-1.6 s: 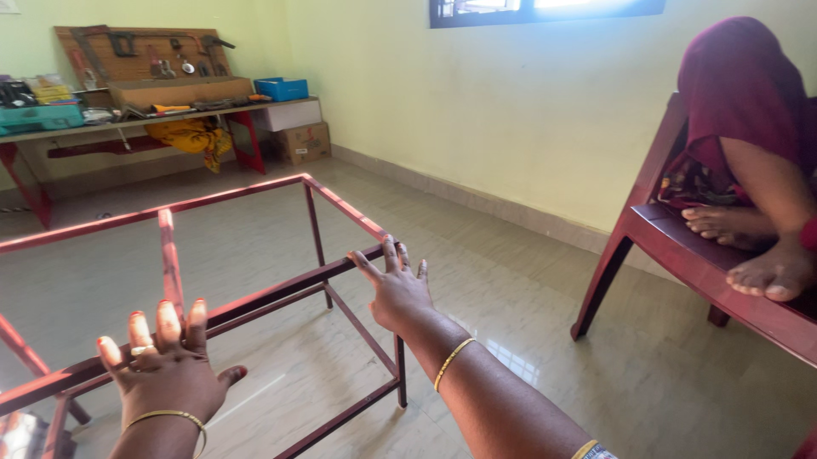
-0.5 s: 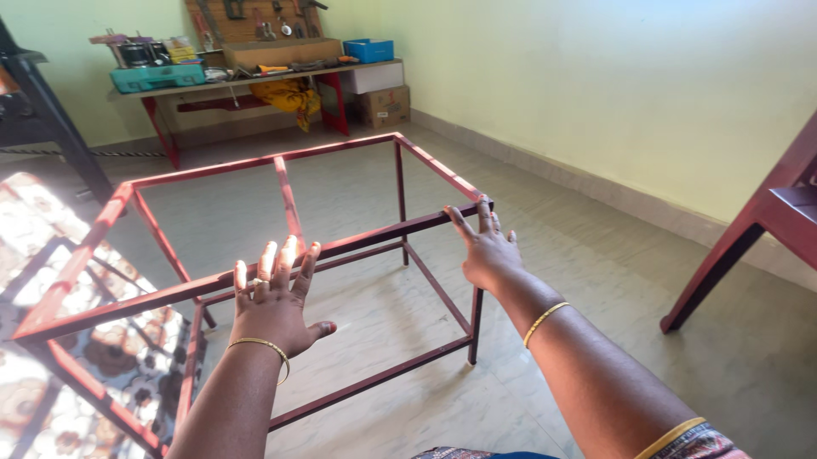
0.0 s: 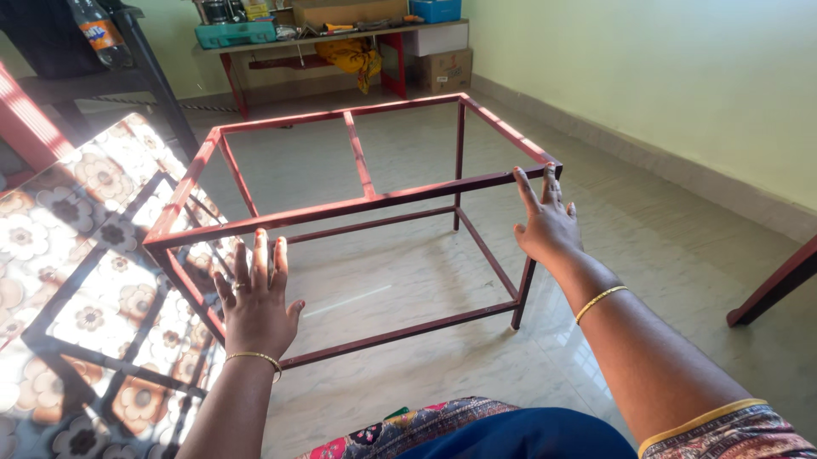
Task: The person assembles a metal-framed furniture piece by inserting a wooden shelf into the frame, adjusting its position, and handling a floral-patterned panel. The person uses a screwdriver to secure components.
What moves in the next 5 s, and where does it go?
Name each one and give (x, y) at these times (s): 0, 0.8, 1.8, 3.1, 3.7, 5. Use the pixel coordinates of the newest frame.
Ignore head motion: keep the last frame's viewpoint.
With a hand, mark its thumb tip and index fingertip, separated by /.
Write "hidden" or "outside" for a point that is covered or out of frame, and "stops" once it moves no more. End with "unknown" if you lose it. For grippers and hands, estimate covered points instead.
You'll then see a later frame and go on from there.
shelf panel with wood-grain and floral sides: (121, 331) (121, 331) (121, 331) (121, 331) (121, 331) (86, 370)
left hand: (301, 305)/(277, 246) (392, 329)/(350, 297) (489, 329)/(458, 290) (335, 364)/(286, 340) (245, 321)/(164, 290) outside
right hand: (517, 228)/(520, 166) (549, 292)/(590, 265) (562, 312)/(598, 289) (454, 331)/(471, 286) (429, 292)/(462, 233) (70, 445)/(58, 346)

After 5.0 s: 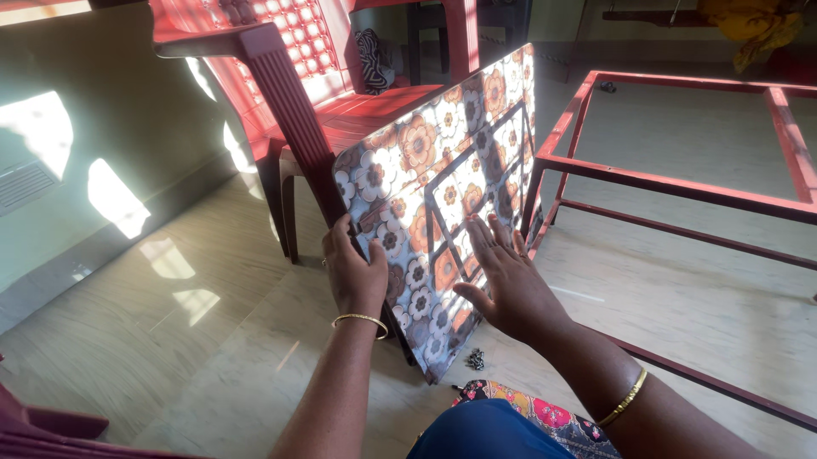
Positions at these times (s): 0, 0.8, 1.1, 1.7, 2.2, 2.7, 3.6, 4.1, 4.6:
shelf panel with wood-grain and floral sides: (453, 242) (444, 230) (451, 228) (474, 225) (487, 226) (471, 242) (434, 252) (422, 225) (419, 156)
left hand: (374, 241)/(345, 215) (364, 243)/(346, 236) (371, 242)/(364, 245) (405, 250)/(389, 248) (448, 297)/(437, 281) (419, 342)/(414, 332) (337, 343)/(333, 314) (240, 282)/(209, 197) outside
right hand: (453, 288)/(471, 219) (425, 281)/(442, 217) (409, 272)/(425, 211) (429, 246)/(421, 217) (439, 249)/(433, 234) (444, 204)/(439, 194) (487, 87)/(488, 54) outside outside

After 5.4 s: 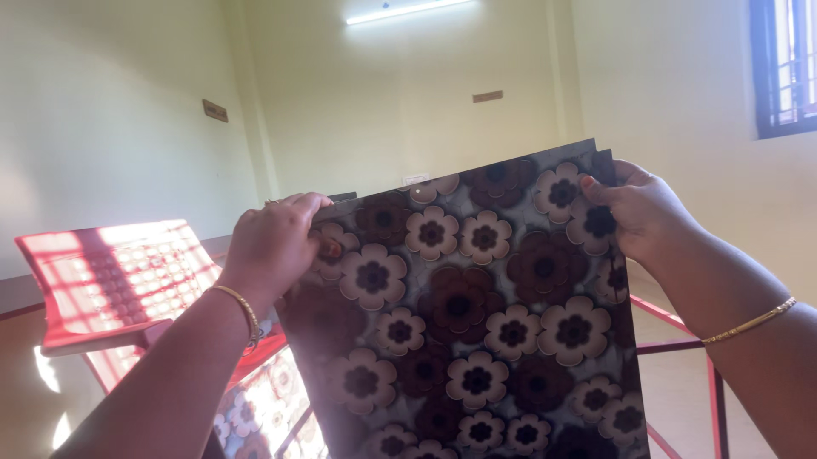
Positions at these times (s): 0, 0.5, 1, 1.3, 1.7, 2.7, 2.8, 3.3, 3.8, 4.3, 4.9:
shelf panel with wood-grain and floral sides: (466, 325) (507, 333) (516, 411) (523, 429) (531, 454) outside outside outside outside outside outside
left hand: (312, 233)/(324, 204) (363, 263)/(371, 244) (389, 368)/(401, 360) (412, 401)/(398, 390) (402, 431)/(366, 423) outside outside outside outside outside outside
right hand: (583, 179)/(582, 165) (627, 219)/(634, 197) (643, 352)/(645, 340) (675, 397)/(673, 377) (701, 432)/(692, 431) outside outside outside outside outside outside

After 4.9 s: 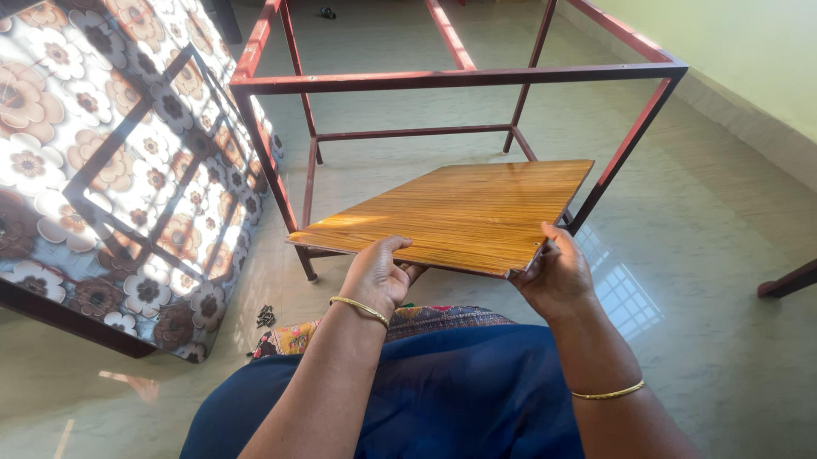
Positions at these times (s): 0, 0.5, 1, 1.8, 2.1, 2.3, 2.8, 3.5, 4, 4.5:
shelf panel with wood-grain and floral sides: (460, 214) (461, 217) (458, 226) (455, 188) (447, 193) (435, 200) (414, 227) (382, 274) (425, 261) (426, 242)
left hand: (406, 239)/(403, 246) (406, 247)/(394, 232) (394, 256)/(368, 248) (381, 233)/(370, 221) (384, 237)/(372, 219) (392, 240)/(377, 211) (350, 251)/(343, 217) (242, 315)/(274, 275) (261, 281)/(299, 250) (257, 223)/(299, 211)
right hand: (545, 219)/(517, 224) (575, 195)/(548, 199) (545, 209)/(527, 194) (547, 201)/(537, 179) (540, 200)/(526, 185) (539, 209)/(521, 192) (545, 222)/(520, 207) (520, 260)/(510, 251) (560, 270)/(545, 252) (553, 279)/(544, 264)

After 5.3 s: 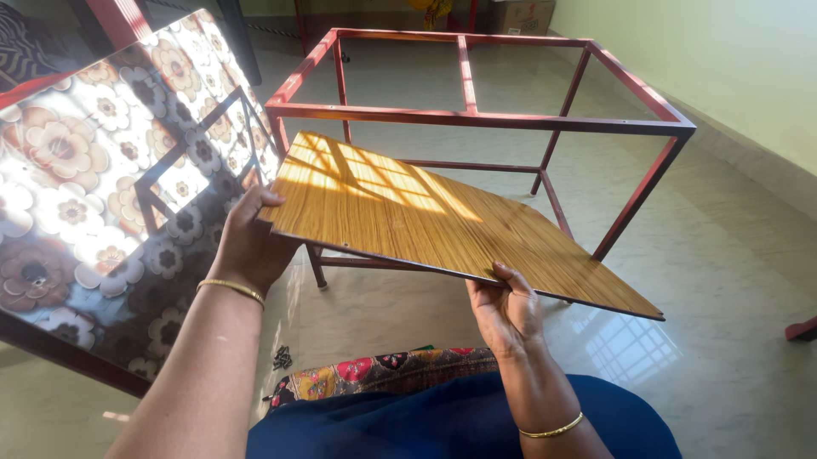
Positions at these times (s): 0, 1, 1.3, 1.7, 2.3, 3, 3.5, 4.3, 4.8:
shelf panel with wood-grain and floral sides: (434, 223) (421, 224) (422, 223) (422, 222) (417, 250) (419, 257) (413, 252) stops
left hand: (277, 194)/(314, 172) (329, 215)/(334, 216) (336, 221)/(344, 225) (332, 222)/(342, 230) (326, 260)/(336, 257) (323, 269)/(330, 267) (316, 268)/(322, 268) (314, 268)/(316, 270) (337, 275)/(339, 275)
right hand: (501, 262)/(495, 247) (462, 253)/(459, 243) (452, 277)/(459, 267) (424, 294)/(436, 258) (429, 330)/(438, 299) (528, 290)/(524, 306) (565, 290)/(560, 300) (434, 321)/(461, 247) (453, 295)/(462, 255)

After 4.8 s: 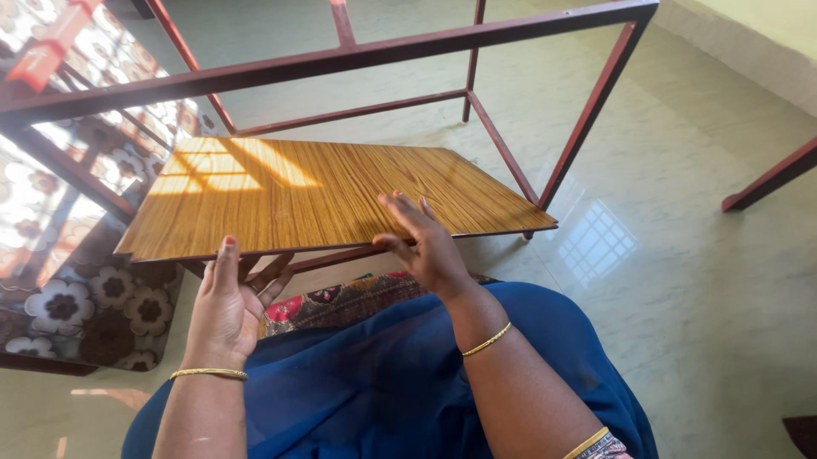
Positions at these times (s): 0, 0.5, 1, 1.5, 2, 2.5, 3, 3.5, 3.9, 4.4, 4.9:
shelf panel with wood-grain and floral sides: (325, 198) (336, 203) (332, 200) (336, 199) (334, 202) (330, 197) (328, 184) (331, 175) (334, 173) (346, 178) (349, 185)
left hand: (229, 243)/(242, 240) (286, 251)/(302, 249) (288, 252)/(295, 251) (249, 238)/(258, 237) (253, 234)/(248, 228) (246, 237)/(243, 227) (240, 242)/(241, 227) (242, 250)/(244, 249) (252, 244)/(251, 242) (260, 233)/(259, 221) (255, 219)/(255, 209)
right hand: (376, 243)/(381, 196) (399, 244)/(415, 222) (399, 234)/(424, 190) (518, 216)/(517, 221) (472, 218)/(470, 215) (474, 221)/(477, 214) (477, 222)/(481, 210) (481, 227)/(487, 221) (479, 222)/(485, 223) (474, 222)/(475, 214) (472, 214)/(474, 209)

